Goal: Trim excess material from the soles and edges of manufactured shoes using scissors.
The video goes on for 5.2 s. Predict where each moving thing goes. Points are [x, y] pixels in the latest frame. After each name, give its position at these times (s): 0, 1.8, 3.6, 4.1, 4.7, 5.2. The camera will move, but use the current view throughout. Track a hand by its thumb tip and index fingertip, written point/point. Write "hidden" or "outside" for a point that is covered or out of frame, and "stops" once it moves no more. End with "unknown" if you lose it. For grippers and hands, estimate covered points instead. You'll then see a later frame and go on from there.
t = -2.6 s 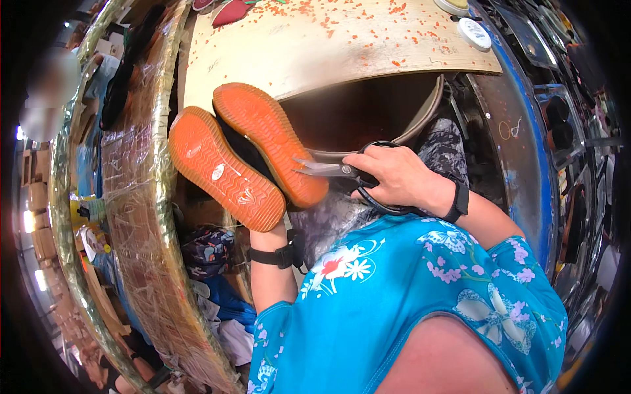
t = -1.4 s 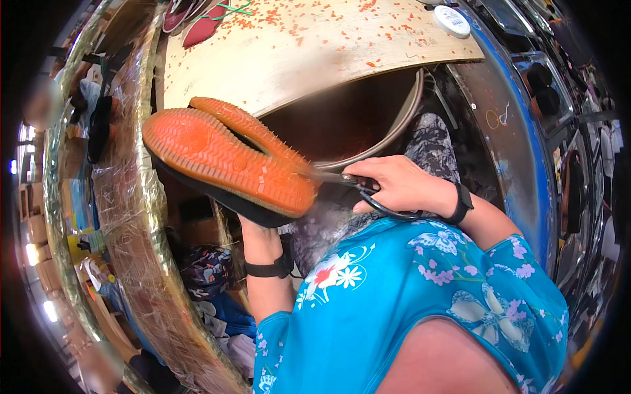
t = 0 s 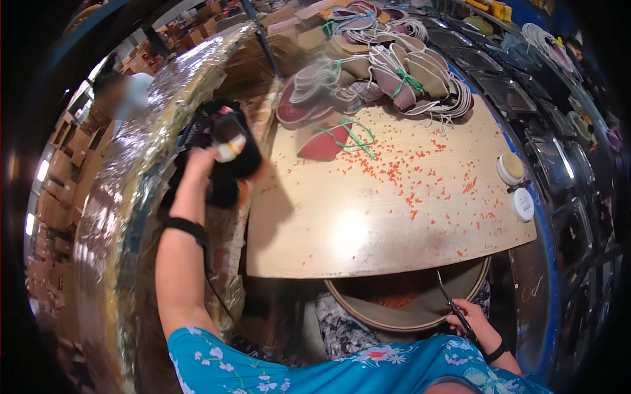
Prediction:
large black-handled scissors: [455, 309] hidden [447, 278] [429, 309] [416, 311] [435, 326]
pair of black shoes with orange soles: [219, 150] [216, 130] stops
pair of black embroidered shoes with orange soles: hidden hidden [383, 268] [340, 328] [362, 344] [382, 324]
left hand: [215, 151]/[213, 151] [423, 304]/[421, 293] [384, 275]/[378, 272] [321, 331]/[336, 326] [349, 345]/[366, 340] [379, 327]/[384, 321]
right hand: [447, 321]/[449, 305] [557, 211]/[568, 187] [441, 293]/[447, 266] [424, 321]/[419, 303] [410, 328]/[415, 306] [426, 346]/[431, 317]

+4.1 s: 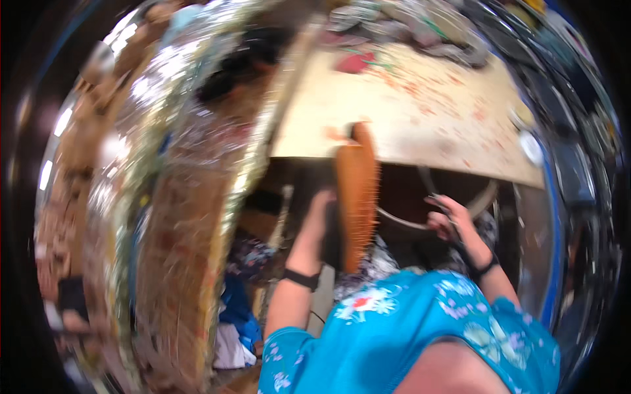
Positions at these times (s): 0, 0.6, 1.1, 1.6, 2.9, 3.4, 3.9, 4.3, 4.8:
large black-handled scissors: [438, 204] [426, 197] [442, 218] [440, 226] [442, 213] [434, 224] [431, 234] [420, 230] [455, 233]
pair of black embroidered shoes with orange soles: [353, 197] [371, 219] [393, 209] [364, 198] [395, 228] [375, 181] [371, 186] [365, 186] [380, 175]
left hand: [335, 195]/[350, 195] [358, 212]/[375, 218] [389, 211]/[395, 207] [376, 177]/[381, 183] [372, 195]/[386, 195] [369, 174]/[386, 169] [364, 171]/[380, 166] [369, 170]/[379, 169] [384, 182]/[374, 166]
right hand: [433, 212]/[429, 199] [418, 212]/[425, 194] [431, 237]/[439, 208] [435, 244]/[438, 219] [435, 227]/[443, 205] [434, 240]/[439, 220] [429, 247]/[433, 233] [424, 250]/[425, 232] [447, 242]/[451, 225]

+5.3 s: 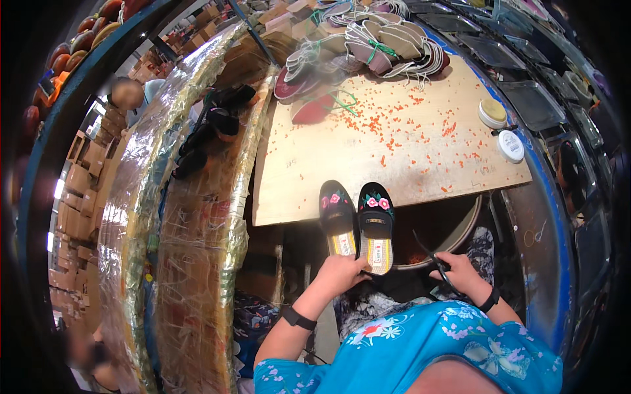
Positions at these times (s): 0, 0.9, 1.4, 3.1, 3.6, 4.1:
large black-handled scissors: [437, 263] [452, 236] [459, 235] hidden [363, 257] [418, 230]
pair of black embroidered shoes with orange soles: [357, 225] [248, 106] hidden hidden hidden hidden
left hand: [365, 278]/[363, 266] [264, 125]/[257, 116] [256, 78]/[240, 69] [400, 237]/[400, 231] [363, 237]/[360, 227] [391, 227]/[372, 228]
right hand: [433, 276]/[437, 257] [446, 251]/[451, 233] [450, 245]/[457, 227] [532, 142]/[535, 120] [381, 266]/[368, 242] [417, 259]/[423, 223]

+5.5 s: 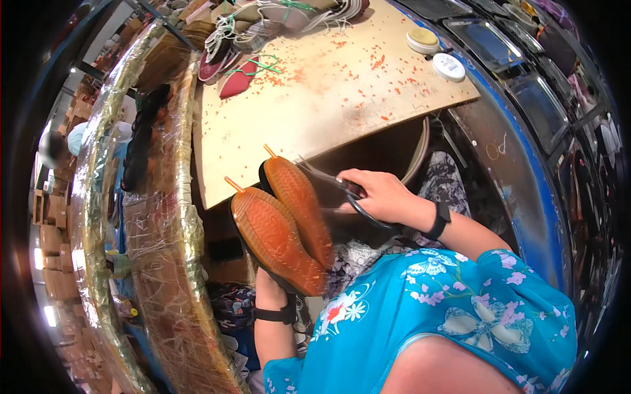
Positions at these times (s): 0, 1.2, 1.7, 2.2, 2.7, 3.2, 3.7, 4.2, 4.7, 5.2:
large black-handled scissors: [343, 184] [376, 202] [366, 215] [376, 219] [371, 217] [414, 172] [412, 173] [397, 133] stops
pair of black embroidered shoes with orange soles: [284, 227] [319, 226] [279, 212] [296, 210] [302, 199] [316, 168] [315, 172] [319, 169] stops
left hand: [265, 222]/[280, 203] [304, 224]/[313, 228] [259, 211]/[280, 188] [279, 206]/[295, 186] [300, 189]/[317, 181] [318, 179]/[308, 176] [347, 228]/[334, 211] [350, 222]/[339, 214] [343, 217]/[339, 213] [343, 215]/[339, 210]
right hand: [345, 209]/[343, 178] [364, 213]/[363, 196] [377, 235]/[368, 208] [381, 235]/[376, 213] [379, 237]/[365, 212] [411, 179]/[404, 171] [409, 185]/[408, 169] [407, 151]/[401, 123] [409, 149]/[408, 122] [403, 147]/[404, 121]

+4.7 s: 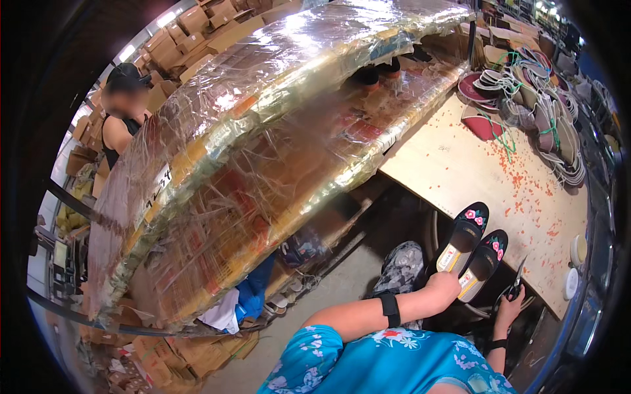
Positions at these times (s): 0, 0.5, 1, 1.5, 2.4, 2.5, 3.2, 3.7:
pair of black embroidered shoes with orange soles: [472, 251] [473, 249] [464, 256] [483, 130] hidden hidden hidden hidden
left hand: [445, 291]/[445, 285] [446, 290]/[447, 284] [440, 301]/[437, 284] [473, 156]/[460, 147] [460, 311]/[465, 301] [457, 316]/[461, 305] [463, 304]/[459, 294] [469, 308]/[463, 297]

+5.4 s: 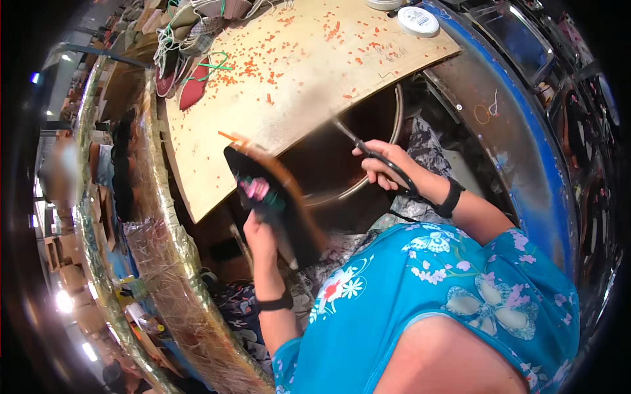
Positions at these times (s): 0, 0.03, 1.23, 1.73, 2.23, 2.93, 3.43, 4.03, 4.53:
large black-handled scissors: [367, 151] [359, 157] [345, 191] [333, 205] [340, 214] [373, 162] [404, 143] [417, 151] [488, 207]
pair of black embroidered shoes with orange soles: [276, 205] [267, 212] [287, 221] [250, 222] [258, 213] [219, 228] [122, 183] [45, 207] hidden
left hand: [268, 202]/[272, 204] [261, 210]/[269, 207] [276, 228]/[288, 222] [247, 238]/[268, 215] [239, 213]/[257, 190] [207, 230]/[212, 226] [110, 196]/[102, 196] [82, 216]/[60, 152] unknown
right hand: [358, 165]/[355, 153] [355, 174]/[352, 158] [346, 213]/[339, 187] [348, 220]/[331, 196] [355, 231]/[341, 207] [376, 178]/[362, 160] [402, 158]/[397, 144] [411, 172]/[412, 145] [474, 217]/[481, 187]

